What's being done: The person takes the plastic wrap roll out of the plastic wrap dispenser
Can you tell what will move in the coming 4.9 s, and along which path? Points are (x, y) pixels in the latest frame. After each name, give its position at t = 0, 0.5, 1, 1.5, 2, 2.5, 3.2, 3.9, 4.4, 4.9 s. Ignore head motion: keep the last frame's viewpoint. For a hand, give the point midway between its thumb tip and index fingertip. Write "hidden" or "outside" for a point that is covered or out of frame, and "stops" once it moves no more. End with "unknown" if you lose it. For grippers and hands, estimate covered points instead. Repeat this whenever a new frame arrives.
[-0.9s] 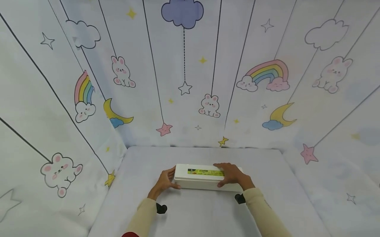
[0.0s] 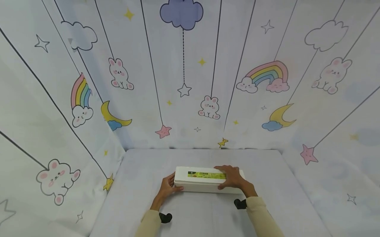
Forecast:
white dispenser lid with green label: (209, 176) (209, 174) (212, 171) (216, 169) (219, 168) (224, 169) (230, 168) (235, 168) (239, 168) (242, 170)
right hand: (217, 179) (217, 177) (219, 174) (223, 173) (226, 173) (230, 173) (236, 172) (240, 172) (243, 173) (247, 175)

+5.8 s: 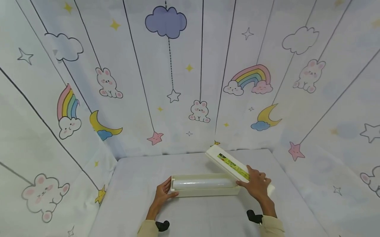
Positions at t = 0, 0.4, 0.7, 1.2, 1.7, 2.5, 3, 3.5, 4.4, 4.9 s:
white dispenser lid with green label: (240, 171) (242, 171) (243, 172) (245, 172) (246, 172) (250, 174) (254, 175) (257, 176) (259, 177) (260, 178)
right hand: (243, 175) (246, 175) (247, 175) (248, 176) (250, 177) (255, 178) (258, 180) (261, 181) (263, 183) (264, 185)

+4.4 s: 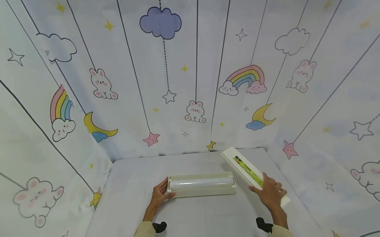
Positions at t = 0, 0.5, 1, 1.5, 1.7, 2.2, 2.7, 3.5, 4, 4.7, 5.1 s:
white dispenser lid with green label: (255, 176) (256, 177) (258, 178) (260, 179) (261, 180) (261, 182) (262, 183) (262, 187) (263, 188) stops
right hand: (259, 182) (260, 183) (262, 185) (264, 186) (264, 186) (264, 188) (265, 190) (265, 193) (266, 194) stops

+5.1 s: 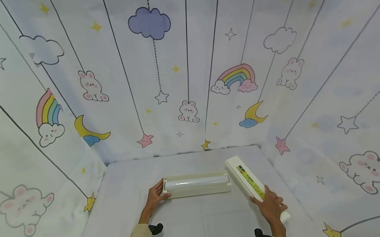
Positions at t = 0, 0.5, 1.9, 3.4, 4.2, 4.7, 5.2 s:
white dispenser lid with green label: (256, 187) (256, 188) (255, 192) (254, 195) (253, 196) (252, 195) (248, 191)
right hand: (260, 193) (260, 194) (258, 198) (257, 202) (257, 203) (257, 204) (254, 188)

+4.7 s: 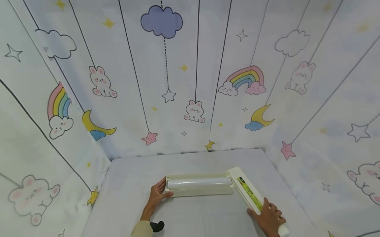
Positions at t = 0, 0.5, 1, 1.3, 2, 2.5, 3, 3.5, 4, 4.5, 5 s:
white dispenser lid with green label: (256, 198) (250, 193) stops
right hand: (259, 207) (258, 191) (246, 175) (237, 171) (227, 173) (225, 182) (221, 184) (219, 184) (219, 182) (220, 182) (220, 179)

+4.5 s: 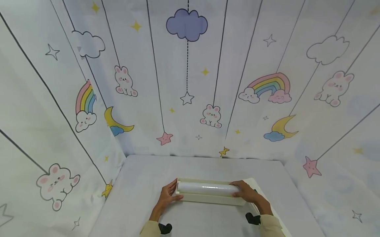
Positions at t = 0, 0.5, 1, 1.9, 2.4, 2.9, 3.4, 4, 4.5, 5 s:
plastic wrap roll: (210, 189) (212, 185) (213, 182) (212, 179) (212, 178) (212, 177) (211, 176) stops
right hand: (233, 192) (234, 188) (235, 188) (234, 185) (234, 184) (233, 183) (233, 181) (232, 182) (232, 180) (231, 178)

